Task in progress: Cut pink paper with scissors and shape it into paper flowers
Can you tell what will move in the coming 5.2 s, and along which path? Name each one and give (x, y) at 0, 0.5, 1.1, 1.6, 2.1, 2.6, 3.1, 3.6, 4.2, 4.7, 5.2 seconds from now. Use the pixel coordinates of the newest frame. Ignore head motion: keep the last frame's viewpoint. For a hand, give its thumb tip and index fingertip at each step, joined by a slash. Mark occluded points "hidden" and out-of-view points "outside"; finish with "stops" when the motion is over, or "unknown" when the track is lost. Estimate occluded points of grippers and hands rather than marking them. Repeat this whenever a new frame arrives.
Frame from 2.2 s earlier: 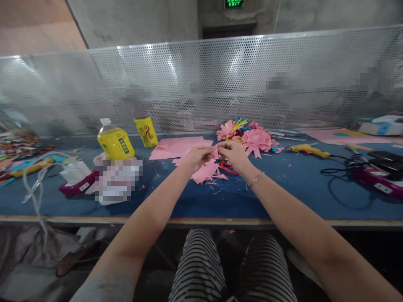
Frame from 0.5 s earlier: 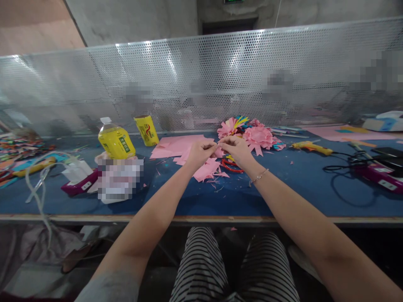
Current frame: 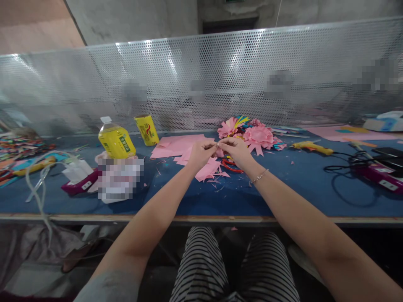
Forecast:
right hand: (219, 145)/(219, 146) (224, 140)/(224, 144) (221, 145)/(221, 150) (218, 147)/(219, 151) (223, 144)/(221, 145) (222, 146)/(218, 140) (223, 144)/(217, 142) (227, 146)/(219, 144) stops

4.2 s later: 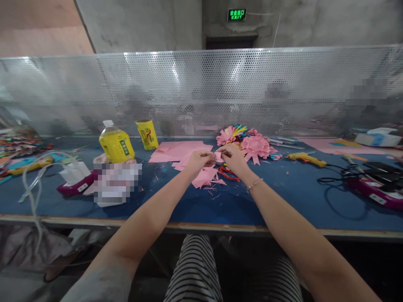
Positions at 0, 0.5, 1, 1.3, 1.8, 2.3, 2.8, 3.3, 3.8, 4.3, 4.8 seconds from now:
left hand: (218, 155)/(216, 156) (219, 156)/(217, 158) (219, 155)/(218, 156) (218, 154)/(218, 153) (218, 153)/(217, 148) (218, 152)/(217, 147) (217, 151)/(217, 148) (215, 149)/(216, 147) (213, 148)/(214, 151) stops
right hand: (224, 155)/(217, 152) (225, 156)/(217, 154) (222, 156)/(218, 152) (221, 155)/(218, 152) (219, 153)/(220, 152) stops

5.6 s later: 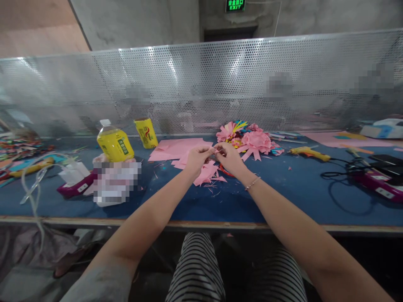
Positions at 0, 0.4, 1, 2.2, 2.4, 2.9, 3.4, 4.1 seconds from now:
small pink paper piece: (213, 150) (211, 150) (211, 150) (213, 152) (215, 153) (212, 150) (208, 149) (204, 146)
left hand: (217, 149)/(215, 153) (215, 149)/(213, 152) (214, 149)/(212, 153) (214, 151)/(215, 156) (214, 149)/(214, 157) (212, 150)/(207, 148) (208, 148)/(208, 150) (205, 144)/(206, 149)
right hand: (217, 153)/(213, 149) (214, 152)/(213, 149) (214, 152)/(212, 151) (215, 152)/(217, 154) (218, 151)/(218, 153) (219, 151)/(216, 153) (226, 170)/(227, 169) (215, 158)/(217, 160)

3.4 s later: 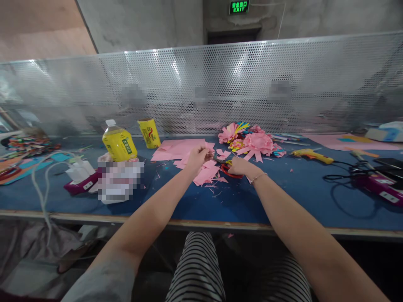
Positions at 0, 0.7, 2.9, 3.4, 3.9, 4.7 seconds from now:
small pink paper piece: (210, 149) (206, 146) (203, 140) stops
red-handled scissors: (226, 167) (226, 161) hidden hidden hidden (219, 157)
left hand: (210, 149)/(210, 150) (207, 145)/(208, 149) (204, 140)/(206, 146) stops
right hand: (227, 171)/(229, 170) (217, 159)/(219, 160) unknown

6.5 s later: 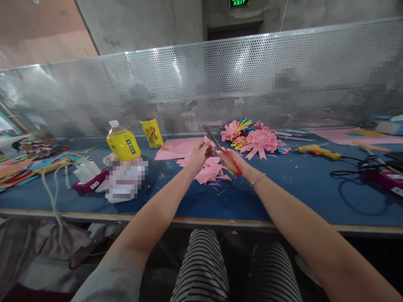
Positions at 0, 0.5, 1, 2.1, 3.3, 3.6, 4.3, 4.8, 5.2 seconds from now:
small pink paper piece: (208, 143) (212, 146) (219, 150) (218, 150) (222, 151) (221, 153) stops
red-handled scissors: (224, 154) (230, 164) (231, 167) stops
left hand: (210, 142)/(210, 146) (211, 144)/(213, 149) (219, 150)/(220, 154) (219, 145)/(220, 153) (222, 155)/(219, 146) (218, 158)/(219, 149) (219, 153)/(220, 147) (218, 152)/(218, 153) (219, 152)/(217, 154)
right hand: (216, 152)/(223, 161) (231, 161)/(233, 162) (222, 151)/(222, 152) (221, 151)/(219, 151) (227, 149)/(222, 148) (228, 150)/(220, 148) (225, 152)/(219, 150) (223, 153)/(221, 149) (222, 150)/(224, 154)

